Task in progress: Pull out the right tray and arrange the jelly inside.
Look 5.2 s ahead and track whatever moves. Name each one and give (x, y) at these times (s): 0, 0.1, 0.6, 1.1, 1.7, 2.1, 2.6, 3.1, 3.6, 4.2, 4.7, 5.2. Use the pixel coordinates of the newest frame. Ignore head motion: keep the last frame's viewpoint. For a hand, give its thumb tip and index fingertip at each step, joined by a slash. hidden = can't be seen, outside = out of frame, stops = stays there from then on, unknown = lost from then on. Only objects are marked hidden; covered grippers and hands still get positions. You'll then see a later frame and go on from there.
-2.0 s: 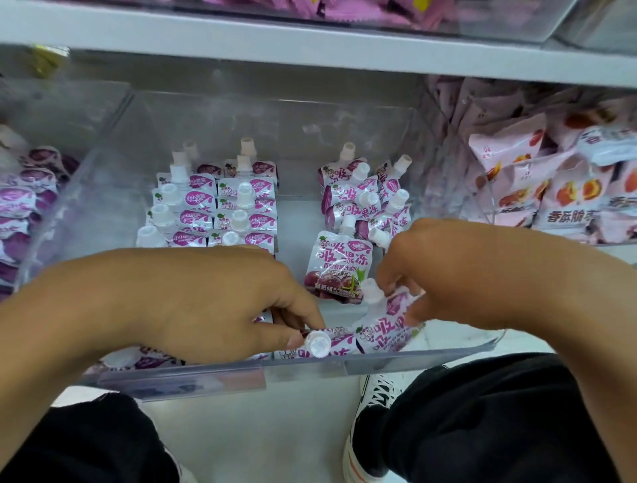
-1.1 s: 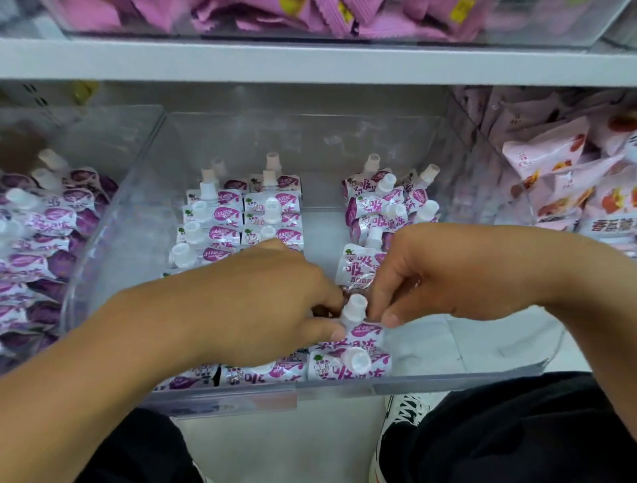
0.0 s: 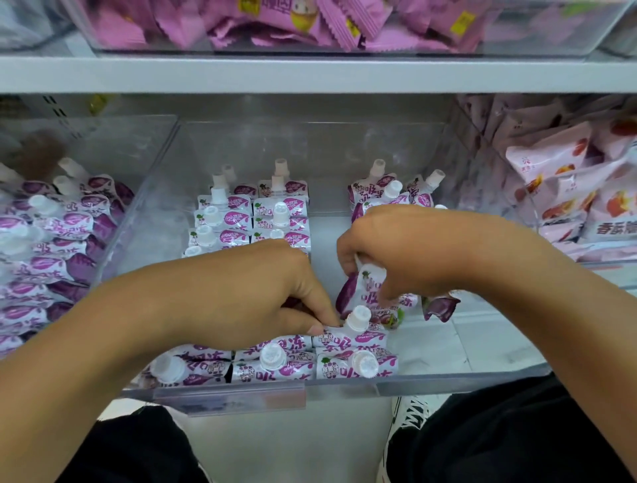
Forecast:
purple and white jelly pouch: (366, 291) (356, 298) (347, 303) stops
purple and white jelly pouch: hidden hidden hidden hidden (352, 268) (345, 277) (343, 282) stops
purple and white jelly pouch: hidden hidden hidden hidden hidden hidden hidden (416, 289) (356, 237) (342, 253) (346, 259) (343, 262)
purple and white jelly pouch: (381, 203) (381, 203) (381, 203) (381, 203) (381, 203) (381, 203) (381, 203) (381, 203) hidden hidden hidden (372, 246)
left hand: (338, 321)/(317, 325) (337, 320)/(323, 325) (337, 298)/(339, 275) (345, 304)/(323, 310) (335, 303)/(335, 302) (349, 263)/(343, 250) (352, 260)/(336, 266) (349, 256)/(340, 270) (351, 264)/(340, 275) (352, 272)/(345, 273) (346, 248)/(330, 257) (352, 231)/(329, 254)
right hand: (377, 303)/(343, 273) (363, 305)/(335, 291) (351, 307)/(345, 300) (413, 287)/(372, 277) (340, 260)/(362, 256) (362, 275)/(360, 257) (419, 301)/(384, 277) (430, 269)/(383, 266) (338, 225)/(322, 203) (340, 247)/(366, 243) (396, 275)/(364, 226) (369, 256)/(361, 230)

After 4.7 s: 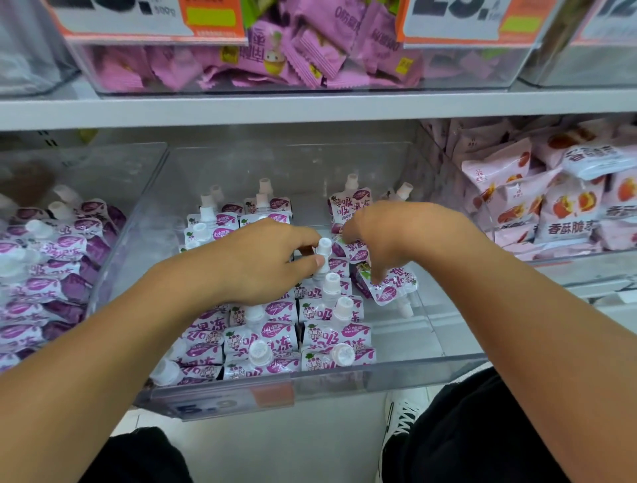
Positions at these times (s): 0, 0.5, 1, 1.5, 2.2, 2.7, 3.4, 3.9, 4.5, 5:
purple and white jelly pouch: hidden (351, 255) (348, 249) (342, 239) (322, 253) (320, 255) (313, 249) stops
purple and white jelly pouch: (388, 283) (388, 283) (388, 283) (388, 283) (379, 303) (356, 226) (318, 237) (305, 238) (309, 236) (308, 234)
purple and white jelly pouch: (349, 204) (349, 204) (349, 204) (349, 204) (349, 204) (349, 204) (349, 204) (349, 204) (339, 212) (313, 219)
left hand: (325, 256)/(312, 266) (330, 240)/(310, 262) (329, 242)/(310, 264) (330, 246)/(322, 258) (352, 247)/(326, 246) (347, 259)/(326, 237) (307, 240)/(306, 230) (315, 235)/(311, 225) (309, 225)/(312, 224) (301, 215)/(304, 199)
right hand: (374, 280)/(344, 237) (349, 264)/(341, 241) (339, 225)/(350, 237) (345, 242)/(338, 220) (390, 352)/(376, 289) (376, 205)/(394, 219) (335, 213)/(338, 218) (329, 185)/(312, 239) (352, 208)/(351, 187) (322, 221)/(313, 215)

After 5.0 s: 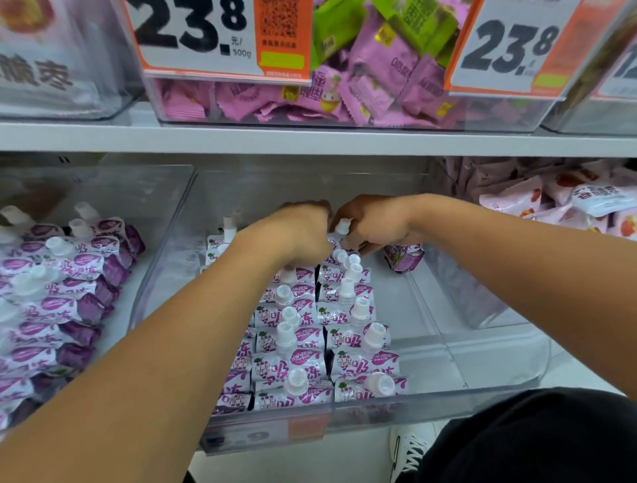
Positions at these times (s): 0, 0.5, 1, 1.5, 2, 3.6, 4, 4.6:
purple and white jelly pouch: (365, 362) (365, 362) (365, 362) (365, 362) (365, 362) (365, 362) (362, 351) (398, 346)
purple and white jelly pouch: (357, 336) (357, 336) (357, 336) (357, 336) (357, 336) (357, 336) (366, 333) (382, 327)
purple and white jelly pouch: (346, 313) (346, 313) (346, 313) (346, 313) (346, 313) (346, 313) (346, 313) (358, 305)
purple and white jelly pouch: (403, 256) (393, 258) (351, 232) (334, 227) stops
left hand: (323, 241)/(325, 225) (321, 236)/(324, 244) (321, 237)/(319, 241) (297, 250)/(307, 223) (308, 246)/(317, 215) (343, 297)/(329, 307) (374, 307)/(363, 313) (341, 250)/(311, 306)
right hand: (341, 247)/(332, 240) (393, 251)/(401, 241) (350, 221)/(338, 224) (362, 195)/(352, 201) (369, 207)/(348, 262) (352, 304)/(362, 293) (364, 377)/(354, 280) (378, 220)/(366, 255)

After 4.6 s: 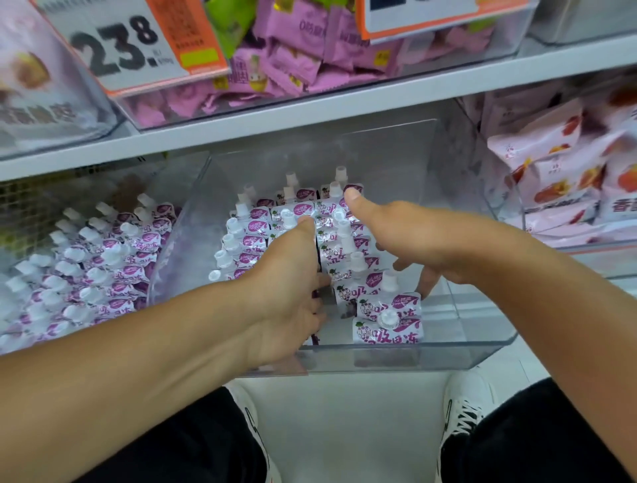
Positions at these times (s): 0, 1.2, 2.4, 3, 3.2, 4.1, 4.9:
purple and white jelly pouch: (387, 330) (388, 325) (442, 334) stops
purple and white jelly pouch: (387, 305) (394, 298) (441, 312) stops
purple and white jelly pouch: (362, 287) (380, 275) (433, 290) stops
purple and white jelly pouch: (353, 267) (390, 260) (426, 269) stops
purple and white jelly pouch: (348, 248) (394, 238) (418, 252) stops
purple and white jelly pouch: (343, 229) (343, 229) (367, 240) (371, 235) (374, 217) (397, 196) (410, 234)
left hand: (318, 217)/(313, 268) (327, 217)/(348, 244) (318, 207)/(339, 226) (375, 235)/(367, 232) (361, 219)/(365, 205) (379, 253)/(390, 245) (325, 192)/(322, 218)
right hand: (344, 185)/(359, 218) (392, 227)/(392, 233) (373, 233)/(397, 222) (382, 238)/(382, 222) (376, 226)/(384, 221) (412, 184)/(417, 182) (369, 210)/(402, 230)

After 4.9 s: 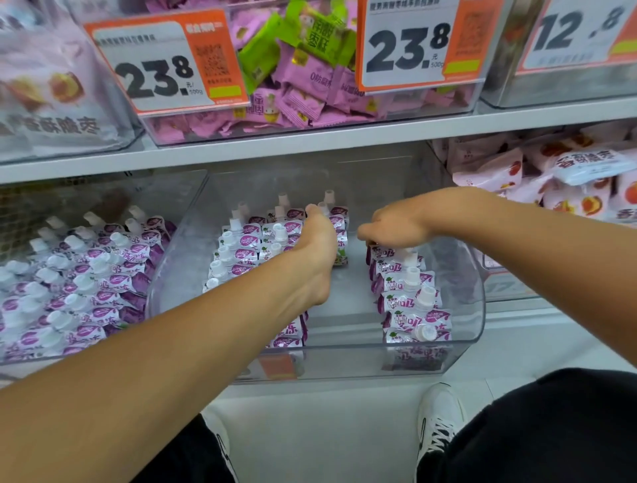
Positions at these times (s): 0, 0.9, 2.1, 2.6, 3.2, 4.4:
purple and white jelly pouch: (390, 251) (405, 246) stops
purple and white jelly pouch: (336, 249) (353, 249) (365, 241) (391, 235) (402, 229) (402, 229)
purple and white jelly pouch: (333, 223) (333, 223) (333, 223) (362, 215) (393, 216) (394, 223)
purple and white jelly pouch: (333, 212) (333, 212) (333, 212) (333, 212) (390, 203) hidden
left hand: (317, 211)/(311, 235) (305, 205)/(328, 228) (350, 233)/(349, 226) (364, 229)/(378, 229) (367, 199)/(401, 220) (389, 225)/(427, 267)
right hand: (355, 229)/(383, 248) (365, 232)/(377, 232) (382, 238)/(392, 255) (387, 209)/(406, 225) (390, 197)/(409, 212) (386, 198)/(380, 205)

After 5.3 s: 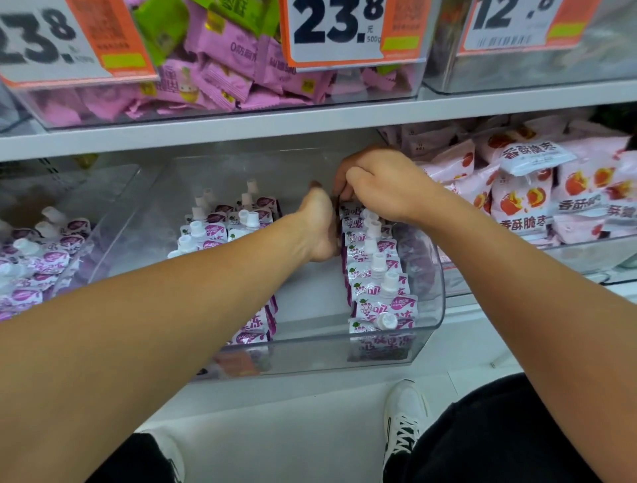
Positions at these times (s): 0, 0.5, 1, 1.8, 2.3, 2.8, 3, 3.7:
row of purple and white jelly pouches: (249, 221) (249, 221) (249, 221) (249, 221) (247, 269) (251, 268) (251, 268) (266, 271)
right hand: (350, 169)/(336, 188) (342, 174)/(342, 197) (347, 188)/(348, 205) (247, 218)/(219, 271) (263, 218)/(232, 272) (272, 216)/(239, 294) (278, 189)/(273, 251) (277, 177)/(280, 229)

